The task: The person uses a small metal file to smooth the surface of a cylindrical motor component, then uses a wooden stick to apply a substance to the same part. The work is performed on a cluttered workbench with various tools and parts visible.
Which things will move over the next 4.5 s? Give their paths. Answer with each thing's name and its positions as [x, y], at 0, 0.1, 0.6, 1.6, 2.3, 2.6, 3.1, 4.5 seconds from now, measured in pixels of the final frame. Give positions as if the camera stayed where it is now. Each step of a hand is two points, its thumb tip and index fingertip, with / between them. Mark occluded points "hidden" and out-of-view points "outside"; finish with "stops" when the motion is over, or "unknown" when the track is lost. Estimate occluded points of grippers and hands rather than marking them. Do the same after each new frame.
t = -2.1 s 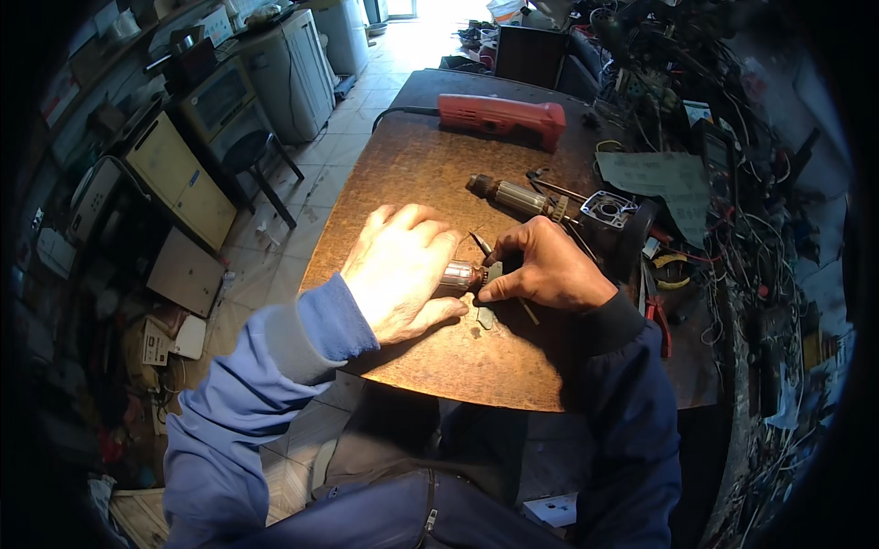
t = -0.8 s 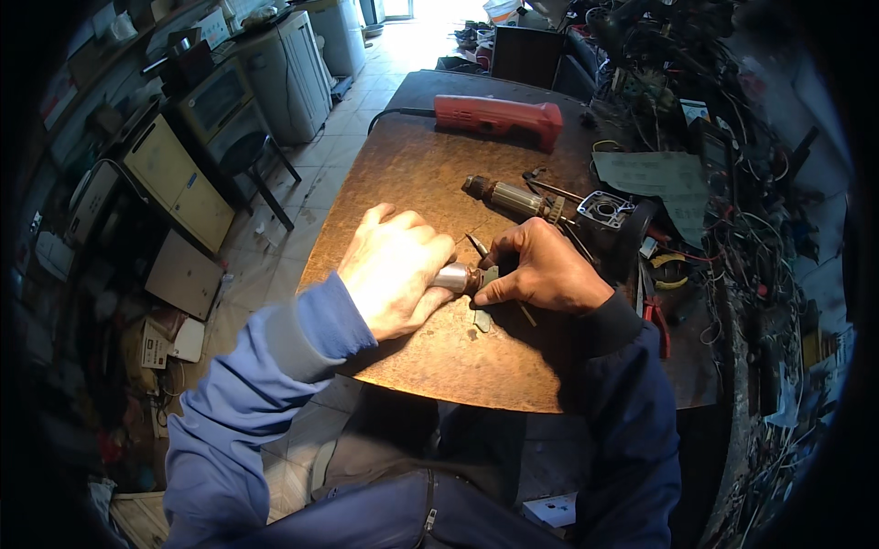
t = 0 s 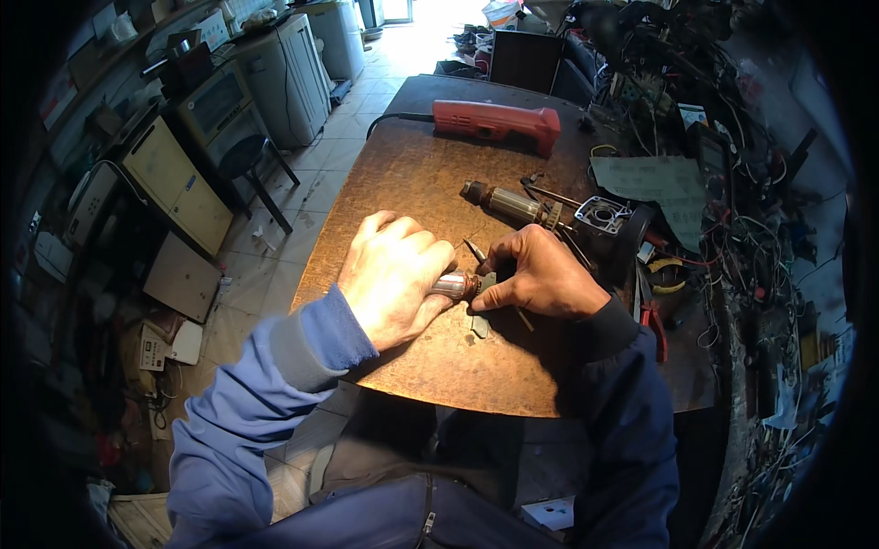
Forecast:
small gray-green sandpaper strip: [485, 284] [486, 282] [484, 285] [481, 309] [513, 224] [493, 249] [470, 257] [485, 266]
right hand: [475, 308]/[490, 282] [474, 307]/[490, 282] [474, 309]/[493, 283] [475, 291]/[484, 280] [524, 211]/[528, 209] [513, 229]/[512, 225] [494, 255]/[489, 249] [499, 293]/[494, 276]

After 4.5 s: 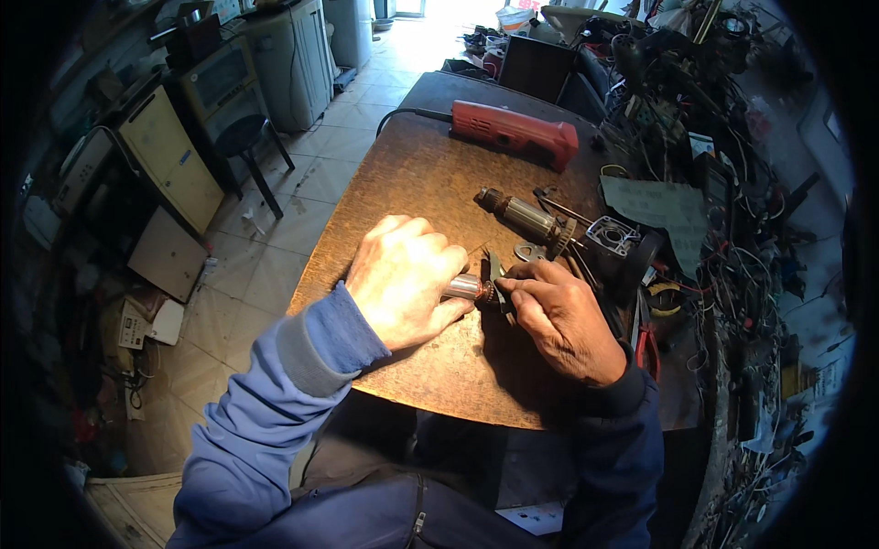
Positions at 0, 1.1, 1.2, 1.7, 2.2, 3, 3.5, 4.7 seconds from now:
right hand: [508, 305]/[503, 287] [495, 311]/[498, 280] [492, 312]/[497, 282] [502, 310]/[499, 285] [497, 312]/[499, 290] [497, 307]/[500, 286] [494, 315]/[496, 289] [490, 311]/[493, 287]

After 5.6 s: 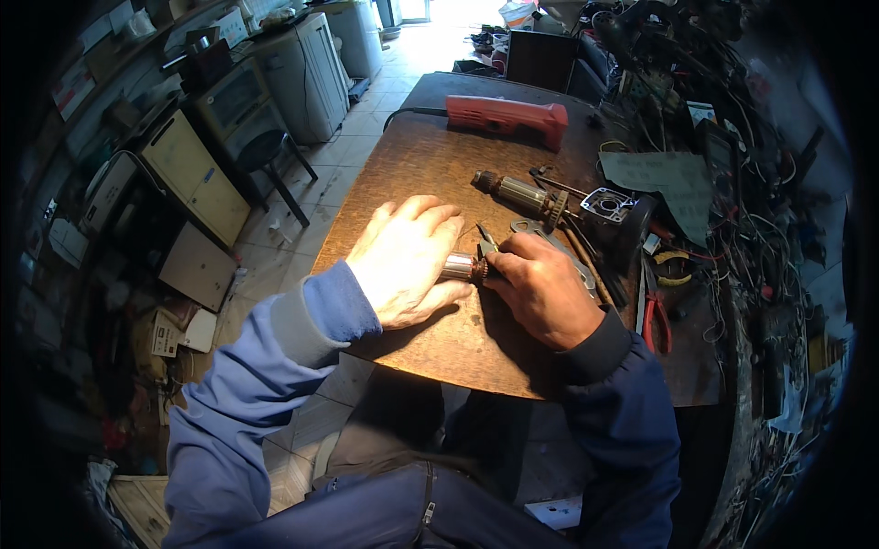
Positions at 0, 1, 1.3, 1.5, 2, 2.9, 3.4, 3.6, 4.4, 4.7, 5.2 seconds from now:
left hand: [458, 279]/[454, 243] [460, 283]/[454, 248] [460, 288]/[451, 250] [462, 288]/[451, 250] [464, 285]/[452, 250] [459, 284]/[451, 250] [469, 278]/[454, 250] [460, 289]/[452, 252] [459, 287]/[449, 251] [464, 286]/[441, 257] [462, 282]/[455, 250]

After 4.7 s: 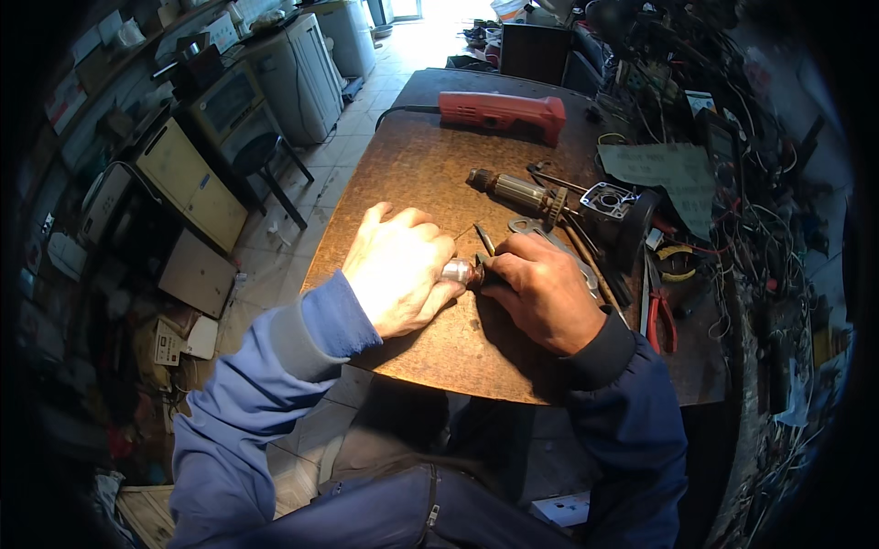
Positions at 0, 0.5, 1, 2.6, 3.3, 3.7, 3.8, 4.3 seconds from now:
left hand: [462, 288]/[438, 259] [460, 285]/[451, 252] [458, 290]/[448, 256] [466, 288]/[450, 251] [467, 278]/[451, 252] [463, 285]/[450, 253] [460, 289]/[448, 255] [464, 295]/[453, 247]

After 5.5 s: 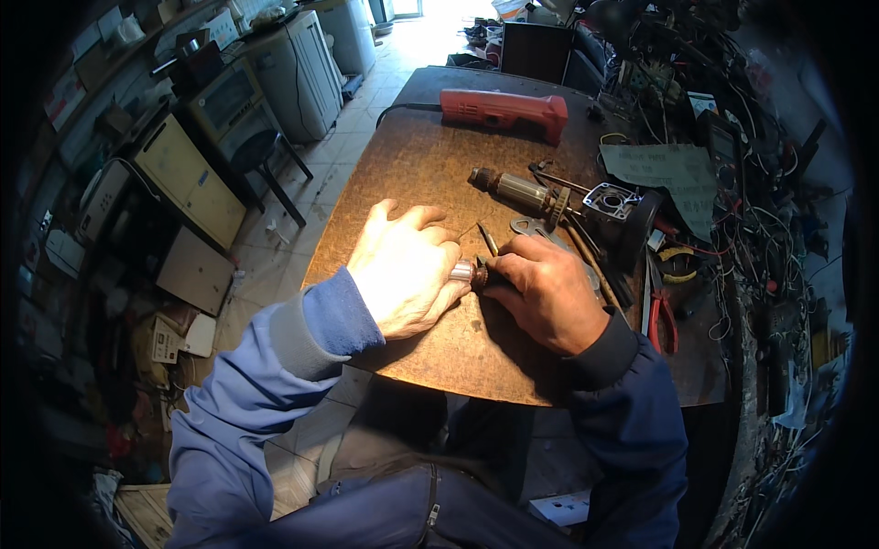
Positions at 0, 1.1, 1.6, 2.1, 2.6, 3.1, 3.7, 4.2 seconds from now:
motor armature with shiny steel core: [460, 272] [459, 273] [458, 268] [456, 259] [465, 244] [458, 254] [453, 260] [454, 263]
small gray-green sandpaper strip: [482, 262] [482, 263] [507, 258] [542, 217] [547, 206] stops
slim pointed brass-colored tool: [489, 242] [489, 242] [489, 242] [489, 242] [514, 255] [511, 231] stops
left hand: [458, 289]/[451, 253] [465, 284]/[451, 253] [462, 287]/[448, 257] [460, 275]/[454, 243] [471, 253]/[456, 237] [472, 271]/[455, 243] [458, 281]/[456, 246] [454, 281]/[456, 247]
right hand: [492, 294]/[500, 276] [492, 293]/[498, 272] [513, 272]/[518, 254] [551, 226]/[556, 200] [518, 272]/[525, 249] [485, 280]/[502, 254] [500, 291]/[504, 270] [503, 288]/[506, 269]

